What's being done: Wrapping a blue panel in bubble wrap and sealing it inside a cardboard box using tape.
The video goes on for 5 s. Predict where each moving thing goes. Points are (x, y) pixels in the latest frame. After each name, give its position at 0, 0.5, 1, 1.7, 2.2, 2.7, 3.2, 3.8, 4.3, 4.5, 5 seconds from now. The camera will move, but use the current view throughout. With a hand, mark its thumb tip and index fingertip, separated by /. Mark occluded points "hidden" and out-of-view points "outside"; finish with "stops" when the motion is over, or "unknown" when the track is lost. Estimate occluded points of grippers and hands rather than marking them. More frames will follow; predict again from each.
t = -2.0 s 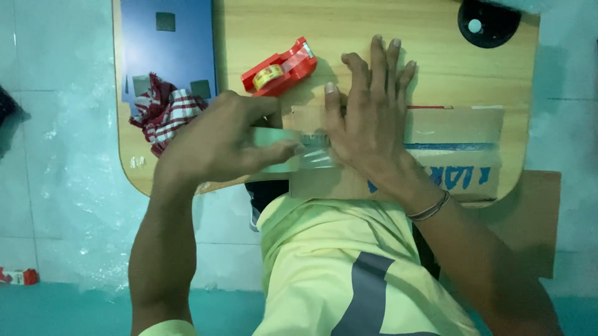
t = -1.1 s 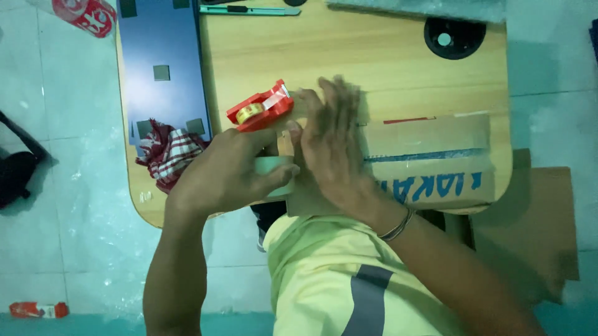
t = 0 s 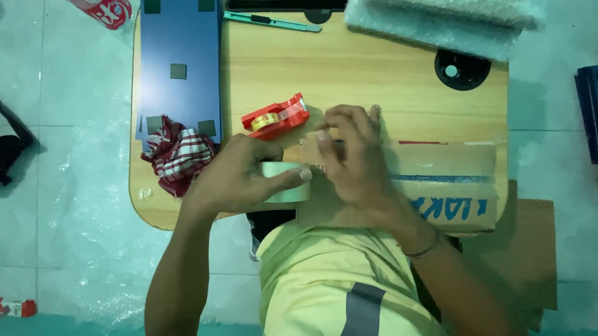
roll of clear packing tape: (282, 181) (285, 184) (283, 185) (289, 182) (286, 185) (278, 183) (276, 179) (271, 190) (278, 185) stops
teal utility knife: (272, 21) (272, 21) (272, 21) (272, 21) (272, 21) (272, 21) (272, 21) (273, 33) (269, 21) (238, 103) (312, 248)
flat cardboard box with blue lettering: (396, 185) (396, 185) (396, 185) (404, 186) (401, 188) (408, 186) (406, 187) (406, 187) (406, 187) (406, 187) (411, 187)
left hand: (299, 174)/(279, 185) (306, 176)/(284, 186) (301, 168)/(286, 184) (311, 167)/(291, 175) (282, 185)/(283, 178) (273, 184)/(270, 182) (257, 183)/(263, 159) (258, 57)/(266, 33) (252, 40)/(262, 27) (230, 141)/(232, 113) (303, 273)/(303, 239)
right hand: (318, 134)/(323, 123) (311, 239)/(326, 199) (339, 208)/(324, 190) (327, 211)/(328, 194) (330, 213)/(324, 193) (320, 245)/(324, 188) (299, 196)/(333, 136) (296, 204)/(334, 144) (296, 201)/(340, 149) (300, 196)/(342, 141) (296, 198)/(342, 186)

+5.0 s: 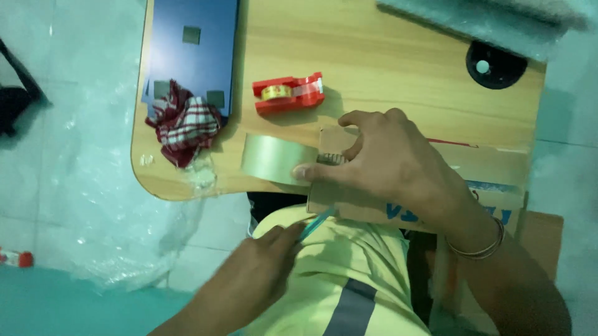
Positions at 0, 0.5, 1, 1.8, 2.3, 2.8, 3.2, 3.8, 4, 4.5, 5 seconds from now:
roll of clear packing tape: (278, 160) (259, 150) (262, 150) (261, 138) (256, 142) (256, 142) (256, 142) (261, 148) stops
teal utility knife: (306, 231) (300, 189) (299, 189) (297, 186) (300, 207) (310, 196) (316, 197) (316, 193) (316, 196) (318, 209) (326, 219)
flat cardboard box with blue lettering: (419, 183) (398, 163) (402, 173) (393, 175) (387, 175) (385, 175) (385, 175) (385, 175) (385, 175) (382, 168) (381, 168)
left hand: (295, 256)/(299, 222) (316, 221)/(310, 181) (312, 215)/(307, 184) (307, 226)/(294, 175) (288, 237)/(289, 201) (313, 237)/(302, 206) (310, 242)/(304, 181) (268, 173)/(280, 140) (271, 172)/(280, 140) (276, 180)/(275, 138) (271, 175)/(274, 138)
right hand: (297, 177)/(347, 171) (285, 162)/(334, 110) (290, 161)/(338, 117) (288, 153)/(337, 129) (305, 153)/(329, 123) (314, 224)/(314, 214) (315, 211)/(308, 216) (311, 183)/(309, 196) (309, 184)/(307, 198) (310, 198)/(306, 208) (315, 208)/(329, 232)

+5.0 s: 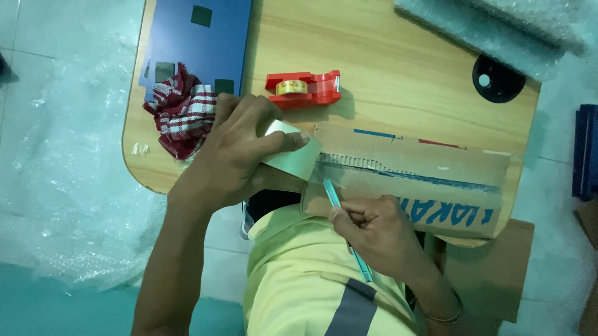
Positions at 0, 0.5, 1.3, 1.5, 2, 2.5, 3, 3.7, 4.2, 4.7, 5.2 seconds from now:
roll of clear packing tape: (288, 149) (285, 146) (283, 147) (282, 146) (276, 131) (242, 119) (239, 142) (237, 137) stops
teal utility knife: (346, 227) (353, 230) (353, 197) (354, 198) (351, 218) (365, 208) (380, 178) (317, 154) (305, 138) (319, 122) (309, 120)
flat cardboard box with blue lettering: (406, 180) (406, 180) (406, 180) (406, 180) (399, 179) (398, 180) (398, 180) (398, 180) (389, 181) (384, 187) (385, 186)
left hand: (294, 179)/(304, 141) (289, 171)/(300, 138) (295, 182)/(297, 138) (289, 173)/(296, 135) (279, 148)/(284, 118) (229, 144)/(233, 100) (215, 160)/(209, 108) (214, 158)/(209, 103) (217, 162)/(210, 104) (213, 163)/(208, 104) (216, 156)/(208, 105)
right hand: (334, 215)/(346, 240) (343, 223)/(339, 235) (336, 186)/(334, 205) (339, 190)/(334, 207) (337, 214)/(350, 232) (353, 207)/(351, 217) (388, 184)/(364, 193) (323, 178)/(315, 166) (310, 171)/(306, 153) (303, 161)/(316, 141) (307, 181)/(321, 143)

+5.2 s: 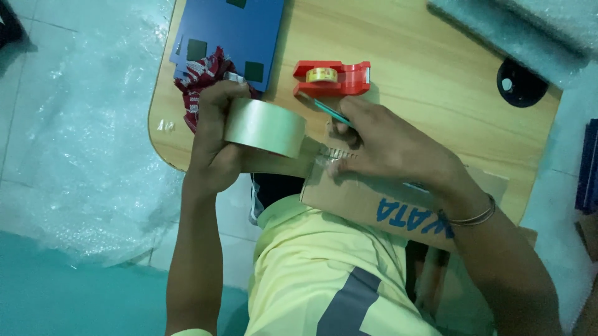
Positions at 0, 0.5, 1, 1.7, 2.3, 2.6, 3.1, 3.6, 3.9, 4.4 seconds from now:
roll of clear packing tape: (264, 128) (265, 127) (265, 127) (263, 129) (263, 129) (262, 129) (259, 130) (260, 128) (262, 130) (283, 132)
teal utility knife: (337, 116) (341, 126) (342, 132) (343, 132) (333, 120) (331, 117) (379, 111) (423, 123) (435, 126) (444, 134)
left hand: (242, 143)/(242, 91) (237, 143)/(242, 87) (239, 148)/(242, 87) (236, 147)/(238, 89) (238, 145)/(238, 86) (240, 143)/(238, 86) (236, 145)/(233, 88) (231, 145)/(231, 86) (236, 146)/(232, 91) (252, 144)/(260, 89)
right hand: (328, 177)/(347, 140) (336, 160)/(339, 136) (334, 177)/(335, 123) (336, 177)/(336, 127) (314, 173)/(337, 138) (317, 152)/(335, 132) (351, 129)/(371, 131) (431, 130)/(400, 112) (447, 139)/(419, 107) (444, 144)/(430, 108)

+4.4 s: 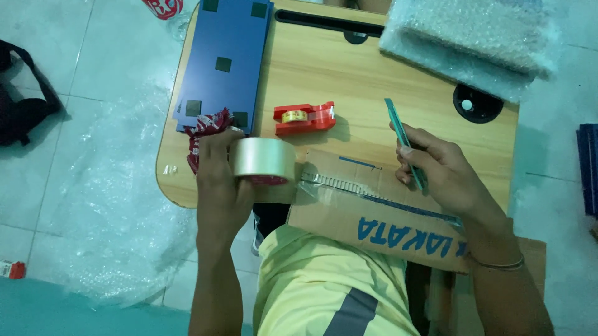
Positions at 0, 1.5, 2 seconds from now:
teal utility knife: (406, 146) (464, 156) (480, 142)
left hand: (240, 175)/(240, 131) (241, 157)/(238, 133) (322, 207)/(325, 187)
right hand: (405, 154)/(390, 125) (468, 175)/(463, 138) (471, 168)/(490, 133)

